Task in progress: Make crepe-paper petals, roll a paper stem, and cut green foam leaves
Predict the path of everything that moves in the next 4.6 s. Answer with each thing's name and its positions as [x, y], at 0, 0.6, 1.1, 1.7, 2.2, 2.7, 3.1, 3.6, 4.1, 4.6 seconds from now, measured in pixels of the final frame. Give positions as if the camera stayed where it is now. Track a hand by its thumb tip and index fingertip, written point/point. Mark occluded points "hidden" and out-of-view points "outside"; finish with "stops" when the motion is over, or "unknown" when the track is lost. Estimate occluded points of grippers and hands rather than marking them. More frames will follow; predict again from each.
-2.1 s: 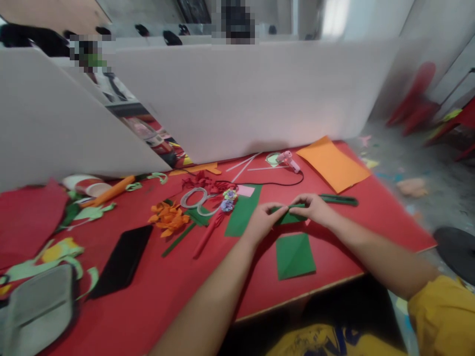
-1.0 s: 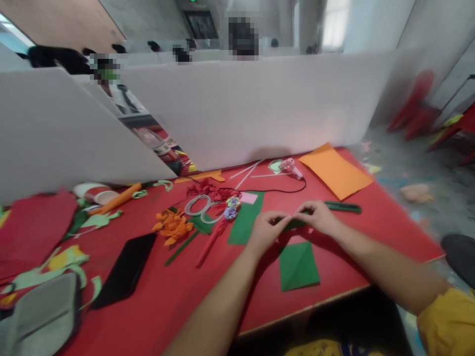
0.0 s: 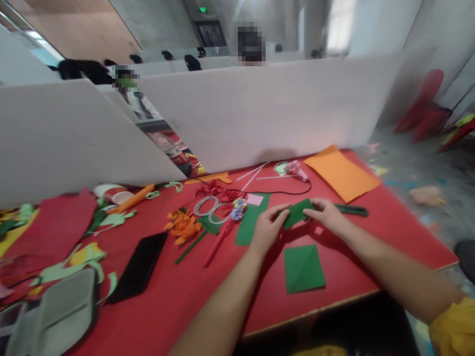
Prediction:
green paper strip: [298, 213] [300, 218] [296, 215] [300, 215] [300, 214] [301, 217] [301, 218] [307, 214] [305, 218] [284, 198]
left hand: [290, 210]/[290, 205] [294, 215]/[298, 215] [298, 219]/[298, 216] [300, 222]/[300, 221] [301, 224]/[302, 223] [301, 224]/[301, 226] [299, 221]/[300, 224] [302, 219]/[302, 225] [301, 222]/[301, 227] [287, 208]/[284, 208]
right hand: [300, 214]/[300, 211] [305, 218]/[303, 215] [299, 219]/[300, 210] [299, 219]/[301, 217] [299, 218]/[301, 217] [300, 216]/[302, 218] [304, 208]/[308, 211] [296, 220]/[301, 220] [307, 204]/[315, 210] [297, 219]/[297, 214]

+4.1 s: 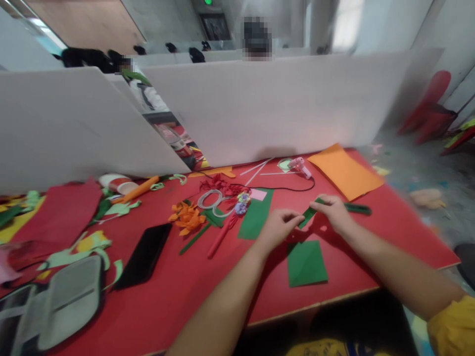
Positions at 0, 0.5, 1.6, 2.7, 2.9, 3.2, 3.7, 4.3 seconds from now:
green paper strip: [309, 214] [289, 194] [302, 211] [300, 219] [302, 222] [306, 219] [300, 216] [301, 218]
left hand: [305, 217]/[304, 223] [291, 203]/[288, 203] [303, 219]/[303, 209] [298, 213]/[295, 230] [302, 219]/[302, 224] [304, 225]/[306, 222] [300, 219]/[302, 217] [297, 217]/[297, 221]
right hand: [312, 200]/[318, 207] [300, 215]/[301, 210] [303, 215]/[303, 208] [309, 218]/[303, 218] [311, 219]/[304, 219] [309, 219]/[305, 219] [304, 214]/[302, 214] [305, 213]/[303, 215]

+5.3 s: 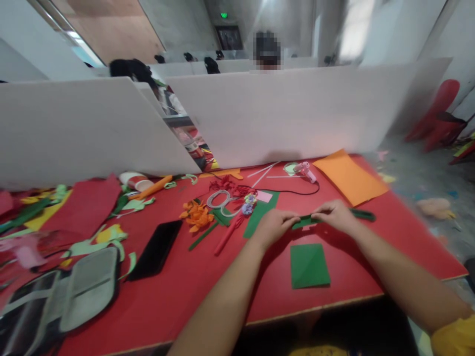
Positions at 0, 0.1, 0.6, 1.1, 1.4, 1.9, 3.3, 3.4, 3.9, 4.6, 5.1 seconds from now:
green paper strip: [305, 222] [305, 222] [306, 224] [306, 222] [300, 211] [304, 214] [304, 219] [306, 220] [307, 228] [310, 230] [313, 224]
left hand: [300, 219]/[301, 224] [301, 220]/[304, 224] [302, 219]/[303, 223] [302, 221]/[305, 221] [306, 216]/[304, 214] [300, 214]/[298, 213] [305, 212]/[301, 213] [307, 213]/[304, 214] [307, 217]/[309, 217] [311, 218]/[310, 222] [317, 224]/[313, 229]
right hand: [312, 217]/[310, 217] [310, 220]/[308, 219] [307, 217]/[307, 219] [308, 217]/[307, 217] [305, 219]/[305, 209] [309, 213]/[309, 211] [303, 225]/[302, 218] [303, 222]/[303, 218] [306, 215]/[311, 218] [306, 216]/[307, 216] [312, 206]/[313, 207]

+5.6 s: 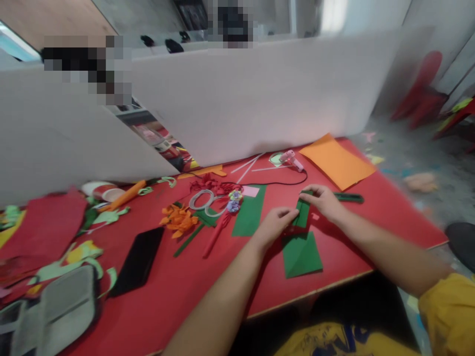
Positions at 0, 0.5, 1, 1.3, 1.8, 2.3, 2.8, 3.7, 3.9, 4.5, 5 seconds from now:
green paper strip: [301, 213] [302, 208] [301, 203] [299, 200] [299, 200] [295, 200] [294, 207] stops
left hand: [303, 211]/[300, 219] [302, 213]/[298, 218] [299, 213]/[295, 207] [296, 210]/[293, 200] [287, 202]/[288, 198] [291, 204]/[291, 205] [294, 206]/[294, 214] [292, 204]/[293, 214] [291, 204]/[293, 214] [289, 204]/[291, 214] [291, 204]/[295, 208]
right hand: [298, 197]/[301, 195] [300, 193]/[303, 193] [300, 193]/[304, 191] [296, 202]/[300, 200] [297, 203]/[297, 194] [299, 202]/[294, 199] [296, 205]/[291, 205] [297, 206]/[290, 209] [296, 208]/[290, 209] [296, 203]/[296, 202] [296, 202]/[296, 202]

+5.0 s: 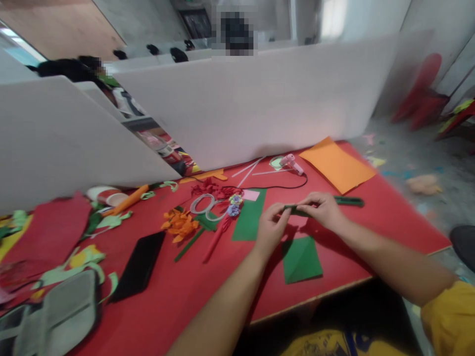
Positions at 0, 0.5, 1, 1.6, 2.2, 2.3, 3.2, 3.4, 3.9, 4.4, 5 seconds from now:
left hand: [291, 209]/[295, 213] [292, 208]/[293, 213] [277, 203]/[282, 203] [290, 207]/[290, 209] [289, 207]/[290, 206] [289, 207]/[290, 205] [286, 206]/[288, 207] [282, 204]/[284, 206] [292, 206]/[291, 208] [291, 208]/[290, 208] [288, 207]/[292, 212]

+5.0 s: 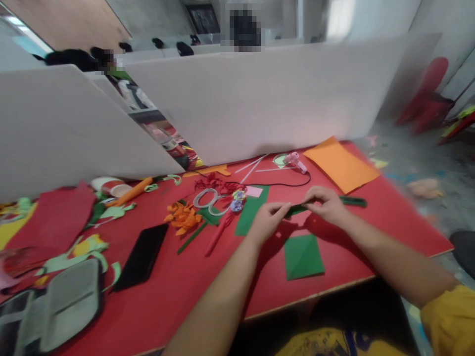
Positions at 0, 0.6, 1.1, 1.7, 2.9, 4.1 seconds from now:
left hand: [292, 204]/[295, 210] [295, 210]/[297, 207] [293, 207]/[294, 212] [293, 210]/[294, 210] [294, 211]/[299, 208] [297, 214]/[297, 207]

